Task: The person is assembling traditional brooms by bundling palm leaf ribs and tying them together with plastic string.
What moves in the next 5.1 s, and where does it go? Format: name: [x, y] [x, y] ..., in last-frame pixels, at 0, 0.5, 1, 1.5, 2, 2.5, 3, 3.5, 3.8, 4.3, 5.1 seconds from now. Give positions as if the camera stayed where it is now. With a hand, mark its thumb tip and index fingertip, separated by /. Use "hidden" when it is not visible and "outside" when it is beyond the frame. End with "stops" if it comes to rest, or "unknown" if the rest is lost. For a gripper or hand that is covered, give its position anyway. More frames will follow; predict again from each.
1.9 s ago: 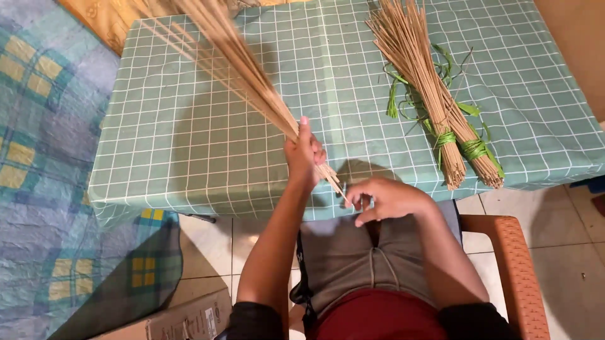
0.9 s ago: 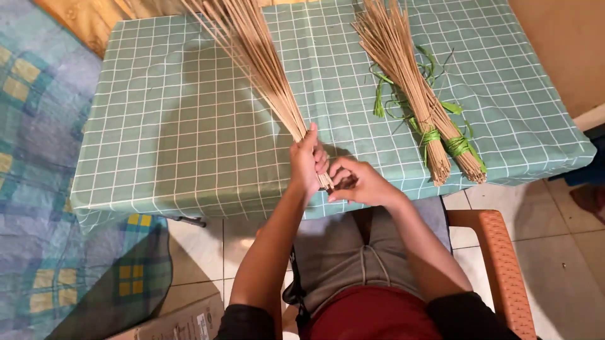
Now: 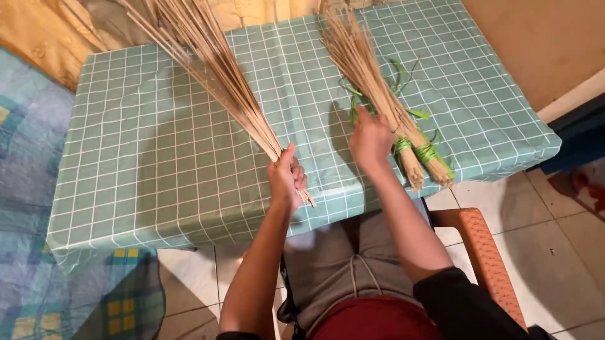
bundle of palm leaf ribs: [229, 90] [227, 87] [225, 93] [231, 93] [272, 99] [269, 99] [256, 98] [277, 101] [287, 102] [211, 107] [223, 162]
green plastic string: [355, 106] [372, 85] [358, 67] [313, 179] [320, 202] [302, 242] [303, 223] [316, 184] [325, 176] [308, 166] [339, 185]
left hand: [292, 143]/[292, 164] [291, 145]/[288, 166] [285, 143]/[288, 162] [280, 142]/[298, 149] [302, 146]/[311, 159] [313, 155]/[304, 160] [293, 145]/[301, 153] [311, 146]/[316, 156] [312, 148]/[320, 161] [295, 144]/[299, 167] [296, 149]/[311, 152]
right hand: [359, 125]/[358, 108] [389, 43]/[383, 36] [374, 13]/[368, 14] [331, 174]/[318, 173] [325, 199]/[308, 210] [296, 255]/[296, 274] [303, 256]/[301, 270] [307, 185]/[316, 164] [331, 163]/[329, 165] [301, 202]/[320, 185] [402, 137]/[385, 148]

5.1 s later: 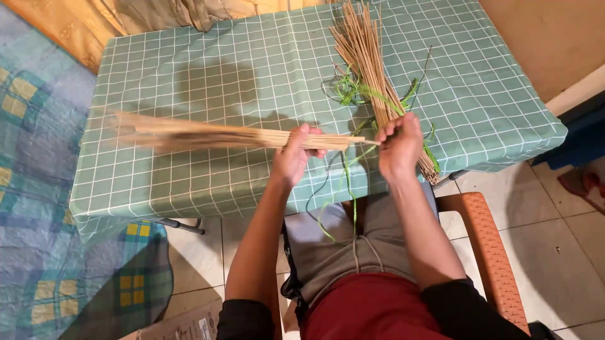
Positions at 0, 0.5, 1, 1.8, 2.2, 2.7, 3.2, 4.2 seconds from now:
bundle of palm leaf ribs: [236, 137] [230, 142] [246, 143] [224, 141] [220, 135] [244, 143] [242, 143] [219, 137]
green plastic string: [346, 161] [330, 170] [336, 147] [350, 151] [354, 152] [344, 153] [337, 147] [338, 146]
left hand: [306, 127]/[320, 132] [301, 122]/[316, 126] [319, 134]/[320, 134] [335, 143]/[336, 141] [339, 145]/[342, 144] [329, 140]/[332, 139] [319, 134]/[323, 135] [325, 137]/[325, 136]
right hand: [409, 117]/[392, 127] [326, 148]/[320, 154] [349, 135]/[341, 134] [367, 131]/[363, 132] [369, 133]/[367, 136] [365, 144]/[358, 144] [348, 164]/[344, 167] [354, 164]/[350, 161]

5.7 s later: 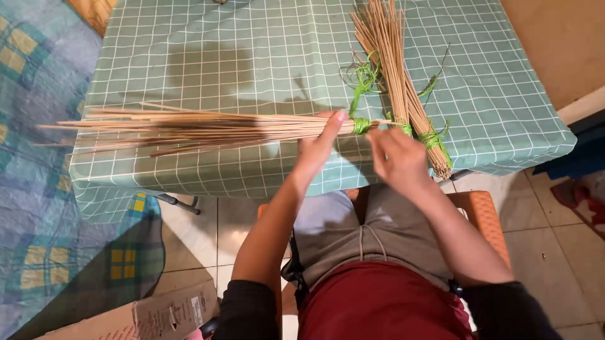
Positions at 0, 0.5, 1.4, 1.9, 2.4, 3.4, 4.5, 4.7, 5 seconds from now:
bundle of palm leaf ribs: [227, 128] [226, 105] [241, 115] [225, 123] [211, 141] [211, 124] [214, 127] stops
green plastic string: [361, 126] [352, 132] [337, 120] [344, 118] [344, 123] [341, 130] [345, 130] [348, 129] [342, 137]
left hand: [341, 117]/[344, 115] [335, 116]/[336, 108] [329, 119]/[327, 114] [336, 125]/[333, 119] [342, 131]/[340, 123] [344, 124]/[339, 124] [340, 119]/[336, 122] [343, 123]/[339, 125] [341, 124]/[339, 127]
right hand: [369, 143]/[368, 143] [350, 131]/[347, 127] [346, 128]/[343, 115] [348, 129]/[351, 129] [350, 130]/[355, 119] [347, 136]/[346, 130] [341, 136]/[357, 115] [346, 135]/[358, 113] [348, 133]/[347, 131]

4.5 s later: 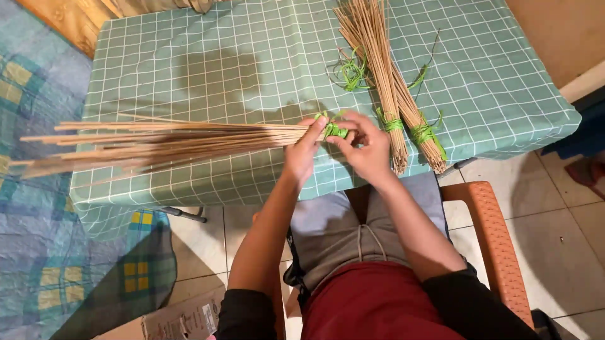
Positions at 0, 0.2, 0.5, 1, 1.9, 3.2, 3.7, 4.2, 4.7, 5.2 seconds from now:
bundle of palm leaf ribs: [199, 140] [204, 132] [201, 135] [199, 137] [190, 140] [212, 104] [238, 71] [257, 72] [316, 70] [350, 71]
green plastic string: [333, 130] [336, 128] [331, 137] [328, 139] [345, 132] [337, 141] [330, 155] [335, 145] [362, 143] [368, 140]
left hand: [327, 119]/[324, 122] [331, 123]/[328, 125] [330, 123]/[328, 126] [330, 120]/[331, 122] [345, 132]/[341, 142] [322, 120]/[314, 125] [328, 132]/[319, 126] [312, 117]/[315, 116] [352, 109]/[345, 108] [365, 104]/[352, 103]
right hand: [328, 137]/[341, 114] [334, 135]/[343, 112] [335, 133]/[332, 132] [333, 137]/[327, 136] [348, 139]/[346, 127] [349, 139]/[346, 138] [338, 150]/[340, 149] [324, 148]/[327, 135] [377, 129]/[401, 110] [383, 126]/[399, 109]

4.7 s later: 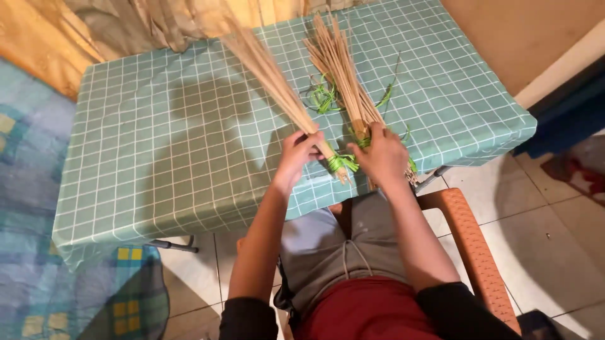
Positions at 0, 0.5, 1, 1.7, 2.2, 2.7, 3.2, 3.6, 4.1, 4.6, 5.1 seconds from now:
bundle of palm leaf ribs: [286, 99] [320, 97] [318, 101] [316, 107] stops
tied bundle of palm leaf ribs: [348, 94] [353, 94] [312, 108] [281, 122] [292, 125] stops
tied bundle of palm leaf ribs: [367, 106] [367, 106] [367, 106] [367, 106] [367, 106] [363, 110] [361, 103] [354, 108] [352, 102] [348, 99] [340, 101]
green plastic string: [363, 142] [364, 139] [333, 152] [306, 160] [308, 165] stops
left hand: [323, 133]/[318, 132] [335, 127]/[325, 127] [315, 129]/[320, 133] [300, 137]/[305, 135] [309, 141]/[311, 142] [307, 140]/[311, 142] [309, 141]/[311, 141] [308, 142]/[310, 143] [309, 142]/[311, 142] [310, 140]/[312, 142] [310, 140]/[310, 147]
right hand: [349, 149]/[370, 130] [354, 146]/[368, 129] [325, 159]/[333, 138] [347, 143]/[351, 134] [350, 141]/[348, 146] [359, 147]/[361, 149] [378, 148]/[386, 136] [365, 145]/[371, 128] [364, 145]/[371, 127] [363, 145]/[371, 126] [350, 151]/[353, 127]

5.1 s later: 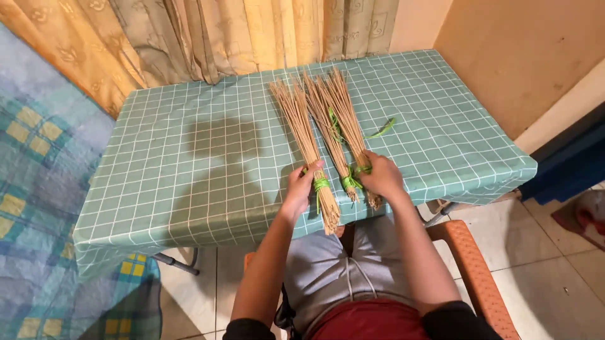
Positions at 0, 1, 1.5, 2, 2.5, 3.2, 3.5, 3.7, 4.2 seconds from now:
tied bundle of palm leaf ribs: [306, 146] [304, 145] [298, 148] [298, 142] [309, 145] [296, 150] [297, 150] [298, 151] [290, 149]
green plastic string: [320, 183] [322, 188] [322, 190] [323, 188] [323, 196] [323, 187] [334, 192] [327, 198] [321, 210]
left hand: [322, 161]/[321, 169] [320, 165]/[314, 164] [315, 159]/[293, 156] [321, 156]/[299, 151] [319, 159]/[302, 156] [310, 158]/[296, 155] [322, 167]/[302, 153] [320, 166]/[306, 154] [315, 169]/[306, 161]
right hand: [358, 176]/[361, 155] [319, 197]/[322, 172] [334, 186]/[332, 179] [331, 191]/[328, 188] [332, 191]/[329, 190] [336, 182]/[336, 175] [321, 200]/[322, 179] [321, 199]/[324, 185] [311, 198]/[318, 202]

